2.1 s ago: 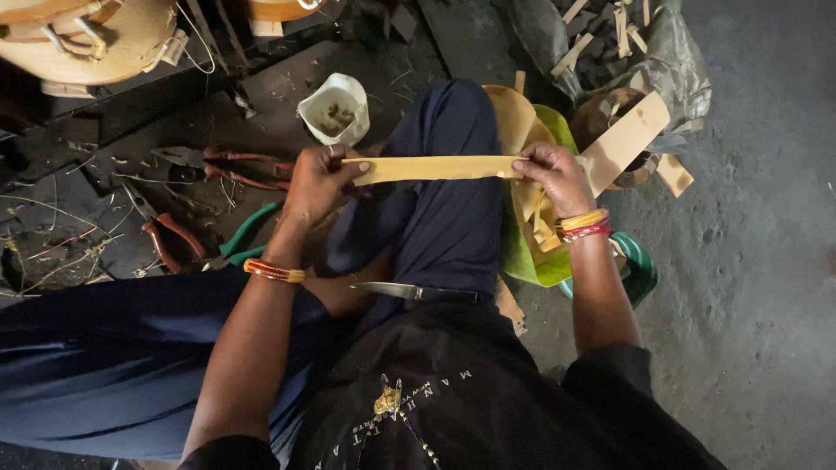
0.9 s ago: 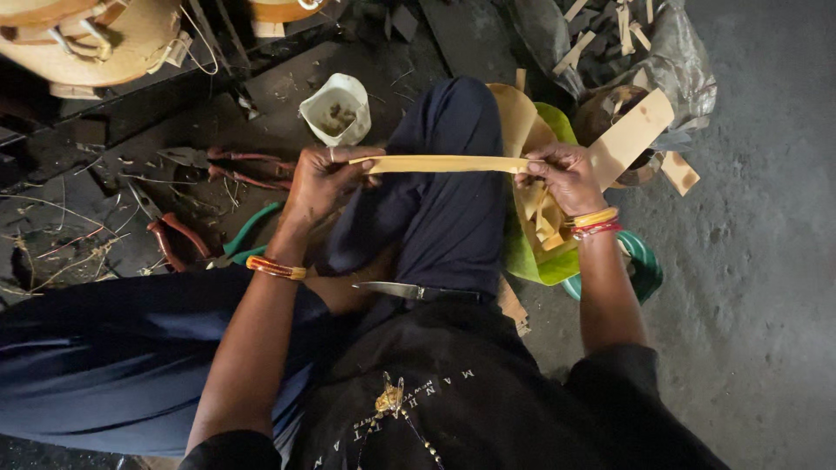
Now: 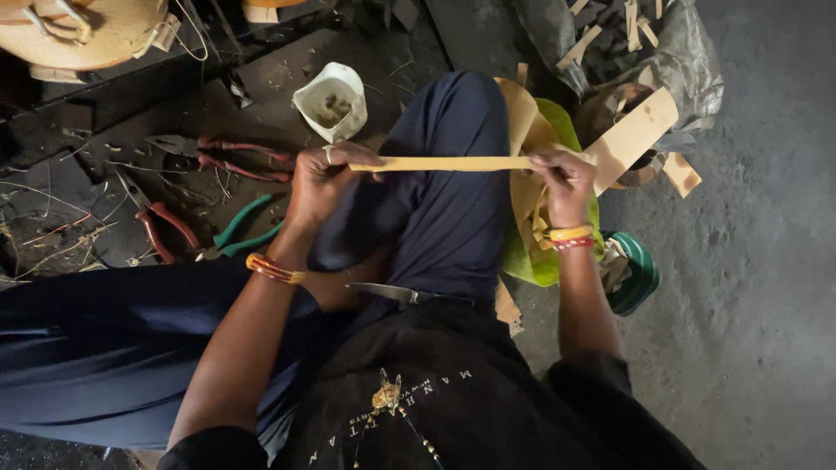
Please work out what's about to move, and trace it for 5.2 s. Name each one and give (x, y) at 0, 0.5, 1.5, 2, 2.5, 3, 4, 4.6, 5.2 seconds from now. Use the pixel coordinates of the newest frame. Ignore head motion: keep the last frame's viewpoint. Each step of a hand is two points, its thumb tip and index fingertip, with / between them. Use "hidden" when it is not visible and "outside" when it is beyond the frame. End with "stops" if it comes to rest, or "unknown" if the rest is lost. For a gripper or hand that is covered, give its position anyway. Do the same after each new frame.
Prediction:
thin tan leather strip: (455, 163) (461, 168) (451, 164) (395, 170) (355, 171) (326, 188) (271, 186) (282, 190) (335, 121)
left hand: (366, 168)/(376, 161) (363, 178)/(382, 169) (364, 168)/(365, 157) (352, 176)/(352, 145) (354, 191)/(351, 162) (345, 181)/(336, 150) (339, 118)/(327, 97) (333, 120)/(318, 103) (322, 133)/(308, 114)
right hand: (534, 164)/(533, 161) (528, 170)/(525, 163) (511, 157)/(508, 153) (427, 151)/(423, 141) (383, 122)/(383, 108) (348, 126)/(330, 100) (305, 67)/(300, 45) (332, 87)/(336, 60) (346, 95)/(365, 86)

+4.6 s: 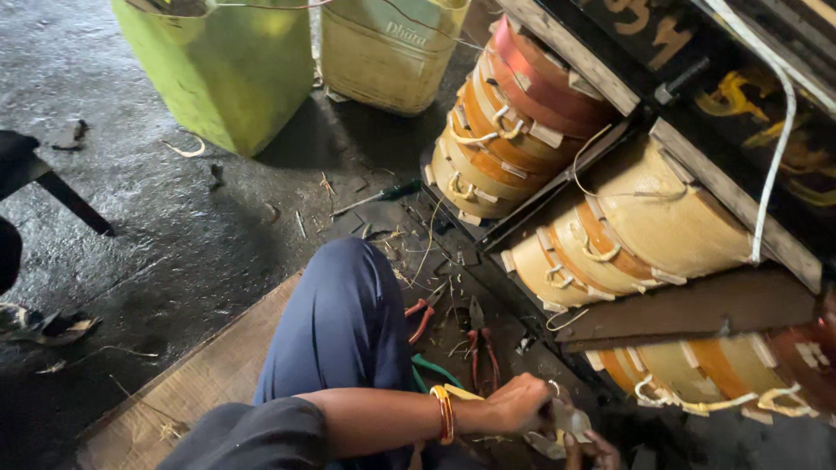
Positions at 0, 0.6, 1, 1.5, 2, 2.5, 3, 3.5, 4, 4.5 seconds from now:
thin tan leather strip: (466, 394) (549, 431) (490, 374) (475, 353) (500, 381) (495, 387) (499, 398) (500, 402) (527, 422) outside
left hand: (550, 430)/(557, 413) (531, 421)/(537, 402) (540, 438)/(560, 430) (519, 417)/(528, 409) (530, 372)/(537, 364) (532, 375)/(537, 363) (539, 384)/(547, 375) (545, 390)/(556, 382) (566, 419)/(585, 384) (629, 389)/(627, 388)
right hand: (570, 419)/(593, 417) (579, 438)/(596, 454) (566, 441)/(568, 451) (567, 440)/(584, 432) (536, 447)/(559, 413) (539, 441)/(562, 408) (551, 433)/(572, 417) (547, 426)/(551, 404) (582, 418)/(575, 402) (662, 443)/(646, 432)

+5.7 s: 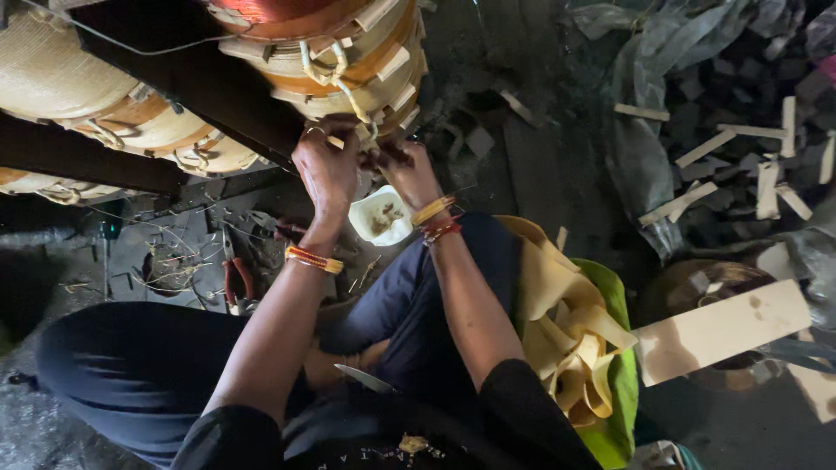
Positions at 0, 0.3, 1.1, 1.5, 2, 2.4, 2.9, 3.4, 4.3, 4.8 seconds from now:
thin tan leather strip: (367, 141) (374, 133) (382, 129) (382, 127) (400, 154) (346, 112) (371, 128) (406, 166) (379, 177) (338, 125)
left hand: (353, 135)/(350, 125) (364, 136)/(357, 127) (383, 140)/(375, 133) (381, 151)/(373, 128) (380, 138)/(369, 138) (386, 142)/(373, 136) (387, 161)/(370, 142) (392, 183)/(405, 176) (377, 140)/(388, 141) (372, 129)/(375, 128)
right hand: (369, 141)/(359, 134) (378, 130)/(367, 121) (399, 145)/(379, 129) (393, 137)/(395, 131) (400, 137)/(386, 133) (391, 140)/(379, 136) (389, 133)/(381, 136) (388, 133)/(379, 137) (408, 133)/(377, 122) (382, 134)/(387, 124)

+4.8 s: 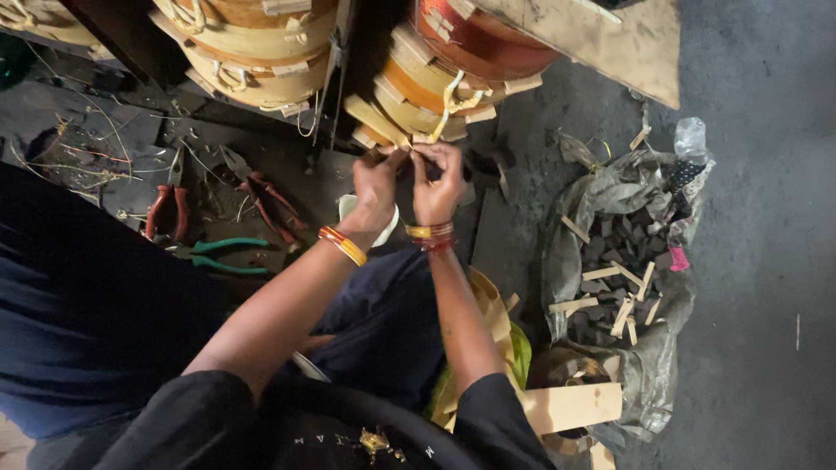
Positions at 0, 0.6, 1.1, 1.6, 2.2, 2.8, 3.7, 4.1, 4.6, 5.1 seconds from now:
thin tan leather strip: (379, 123) (406, 133) (405, 138) (403, 175) (397, 194) (396, 147) (410, 133) (409, 146) (402, 167) (396, 173)
left hand: (405, 142)/(405, 142) (401, 158)/(399, 142) (387, 164)/(390, 156) (404, 168)/(407, 184) (413, 178)/(399, 172) (394, 152)/(397, 146) (402, 172)/(402, 139) (402, 177)/(397, 163) (402, 186)/(391, 184) (402, 156)/(408, 161)
right hand: (415, 153)/(426, 148) (415, 159)/(411, 153) (413, 160)/(408, 153) (416, 159)/(408, 152) (411, 157)/(407, 150) (415, 155)/(414, 146) (403, 158)/(401, 154) (407, 154)/(407, 148) (413, 158)/(408, 151) (418, 166)/(415, 152)

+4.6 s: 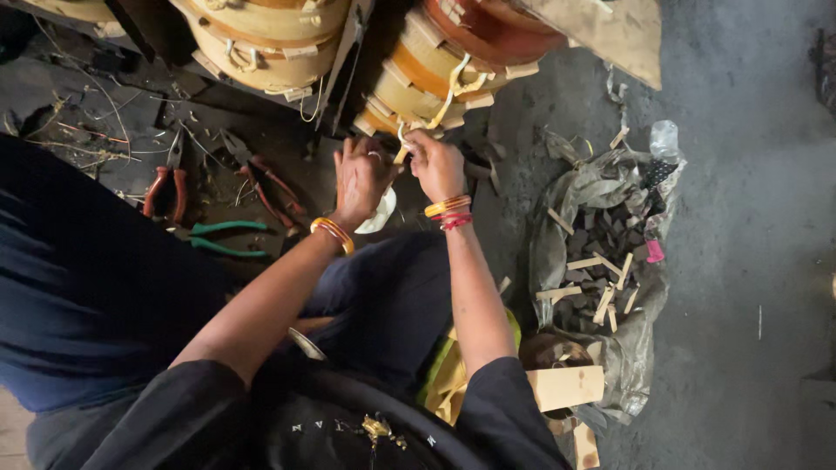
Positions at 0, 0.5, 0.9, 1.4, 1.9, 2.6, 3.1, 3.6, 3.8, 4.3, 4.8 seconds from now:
thin tan leather strip: (401, 154) (395, 159) (402, 119) (420, 131) (399, 141) (404, 124) (413, 133) (394, 135) (404, 128) (404, 128) (414, 130)
left hand: (401, 172)/(390, 170) (402, 142)/(407, 149) (404, 130)/(404, 128) (398, 132)/(400, 125) (395, 154)/(389, 139) (400, 131)/(402, 128) (396, 128)/(386, 122) (386, 133)/(386, 123) (395, 129)/(387, 121) (397, 132)/(401, 126) (404, 127)/(394, 121)
right hand: (411, 146)/(407, 139) (416, 154)/(414, 140) (405, 138)/(411, 136) (403, 150)/(402, 128) (398, 141)/(394, 139) (400, 139)/(408, 139) (396, 147)/(408, 126) (395, 134)/(390, 129) (399, 165)/(408, 129) (397, 130)/(397, 135) (392, 162)/(414, 135)

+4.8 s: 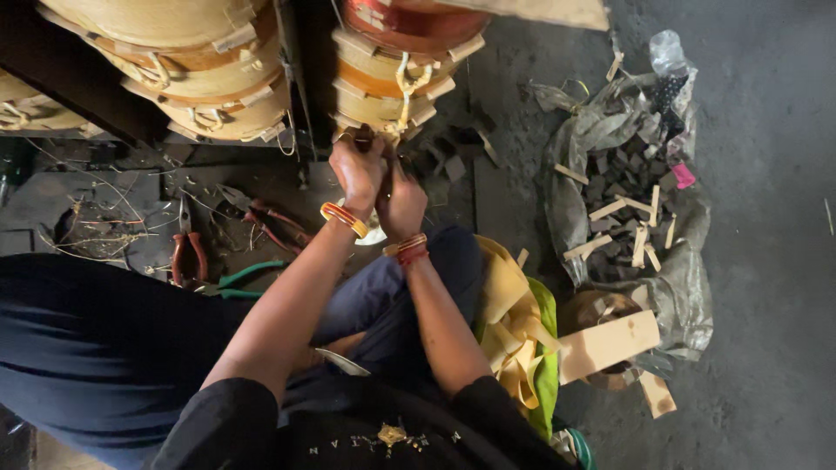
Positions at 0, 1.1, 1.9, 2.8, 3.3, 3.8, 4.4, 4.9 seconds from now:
left hand: (380, 131)/(370, 129) (378, 137)/(366, 131) (351, 126)/(368, 134) (383, 152)/(392, 137) (383, 146)/(386, 132) (387, 136)/(385, 135) (386, 137)/(387, 128) (364, 137)/(379, 135)
right hand: (377, 170)/(391, 137) (348, 230)/(363, 200) (369, 203)/(380, 183) (378, 138)/(388, 133) (387, 129)/(395, 125) (390, 162)/(394, 154) (389, 140)/(394, 132) (385, 143)/(392, 121)

